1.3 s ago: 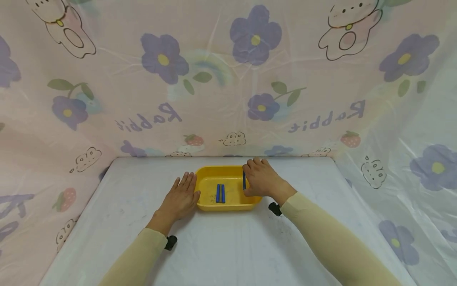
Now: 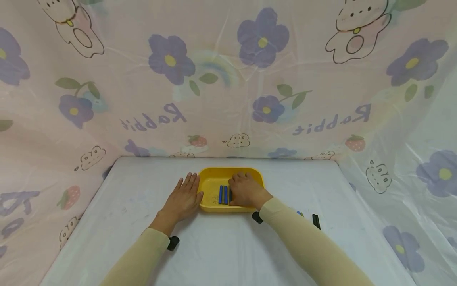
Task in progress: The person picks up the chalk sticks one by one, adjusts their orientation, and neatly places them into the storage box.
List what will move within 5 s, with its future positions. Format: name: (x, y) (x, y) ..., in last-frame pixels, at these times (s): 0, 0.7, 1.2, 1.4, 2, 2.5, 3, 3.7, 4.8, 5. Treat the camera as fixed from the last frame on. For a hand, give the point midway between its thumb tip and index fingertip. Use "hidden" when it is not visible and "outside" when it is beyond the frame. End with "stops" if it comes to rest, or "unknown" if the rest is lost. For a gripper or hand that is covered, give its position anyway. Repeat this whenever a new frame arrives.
light blue chalk stick: (299, 214) (299, 214) (299, 214) (299, 214) (299, 214) (299, 214) (299, 214) (309, 229) (309, 225) (308, 224)
right hand: (232, 196) (231, 198) (231, 197) (230, 197) (230, 196) (247, 190) (292, 205) (307, 226) stops

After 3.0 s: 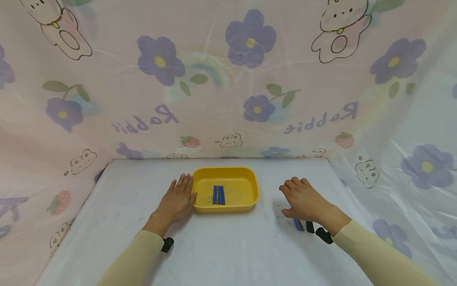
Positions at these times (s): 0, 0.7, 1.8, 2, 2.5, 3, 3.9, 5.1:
light blue chalk stick: (296, 223) (296, 221) (296, 219) (295, 218) (284, 203) (256, 187) (233, 190) (226, 195)
right hand: (284, 203) (300, 223) (301, 222) (300, 222) (289, 208) (261, 192) (235, 192) (228, 196)

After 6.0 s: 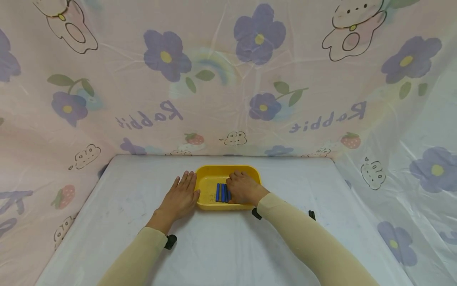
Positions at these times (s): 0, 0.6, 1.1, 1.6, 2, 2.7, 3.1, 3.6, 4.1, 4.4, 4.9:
right hand: (231, 196) (231, 195) (230, 195) (231, 195) (231, 195) (241, 188) (267, 194) (302, 207) (307, 219) stops

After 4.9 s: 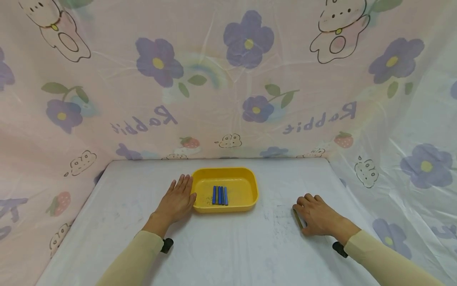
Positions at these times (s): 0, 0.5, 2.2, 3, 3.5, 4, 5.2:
olive-brown chalk stick: (298, 219) (295, 213) (243, 185) (232, 192) (231, 193) stops
right hand: (302, 220) (298, 216) (247, 187) (234, 194) (232, 195) stops

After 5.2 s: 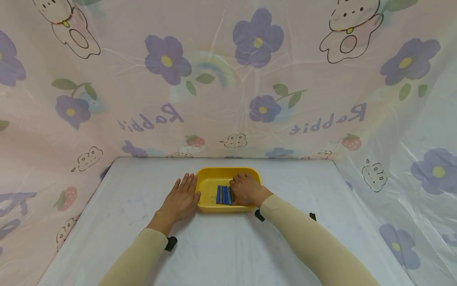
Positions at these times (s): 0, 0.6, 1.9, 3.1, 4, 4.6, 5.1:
right hand: (234, 197) (234, 197) (258, 190) (318, 216) (317, 226) (315, 225) (306, 219)

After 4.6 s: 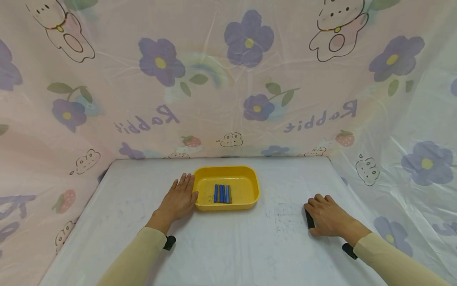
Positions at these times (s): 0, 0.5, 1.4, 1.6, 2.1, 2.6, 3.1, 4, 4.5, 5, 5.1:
black chalk stick: (308, 218) (298, 212) (271, 189) (263, 186) (245, 180) (235, 189) (233, 192) stops
right hand: (311, 221) (302, 215) (275, 191) (267, 188) (249, 183) (238, 192) (236, 195) stops

